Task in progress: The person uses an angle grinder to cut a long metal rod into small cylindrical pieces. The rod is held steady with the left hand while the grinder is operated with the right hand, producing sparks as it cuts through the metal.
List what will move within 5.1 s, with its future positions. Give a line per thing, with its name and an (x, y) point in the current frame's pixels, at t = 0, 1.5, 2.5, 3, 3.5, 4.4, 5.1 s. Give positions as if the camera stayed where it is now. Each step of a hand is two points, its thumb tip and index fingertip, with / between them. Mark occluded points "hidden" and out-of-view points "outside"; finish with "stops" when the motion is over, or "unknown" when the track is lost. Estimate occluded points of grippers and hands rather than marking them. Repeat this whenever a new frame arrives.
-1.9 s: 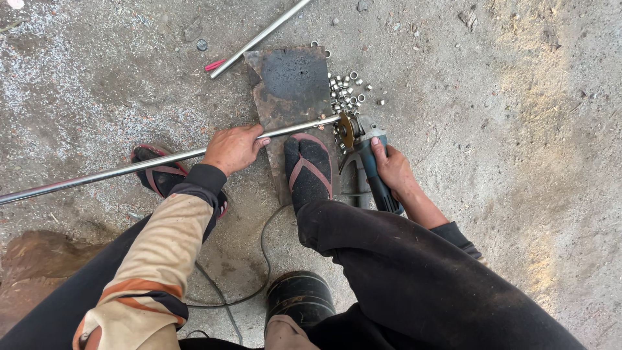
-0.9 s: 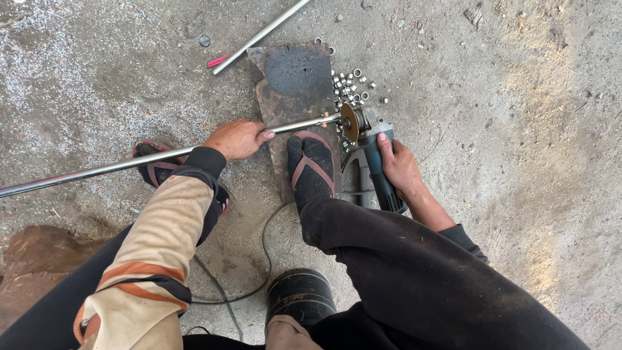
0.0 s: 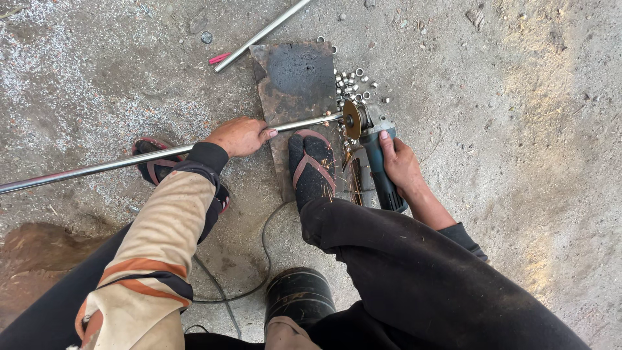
left hand: (276, 132)/(262, 137) (263, 133)/(249, 136) (265, 139)/(250, 136) stops

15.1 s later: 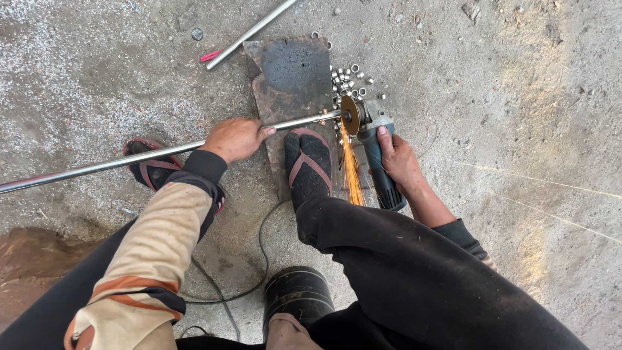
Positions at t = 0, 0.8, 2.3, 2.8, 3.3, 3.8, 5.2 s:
left hand: (273, 130)/(254, 137) (259, 130)/(246, 133) (260, 135)/(244, 133) stops

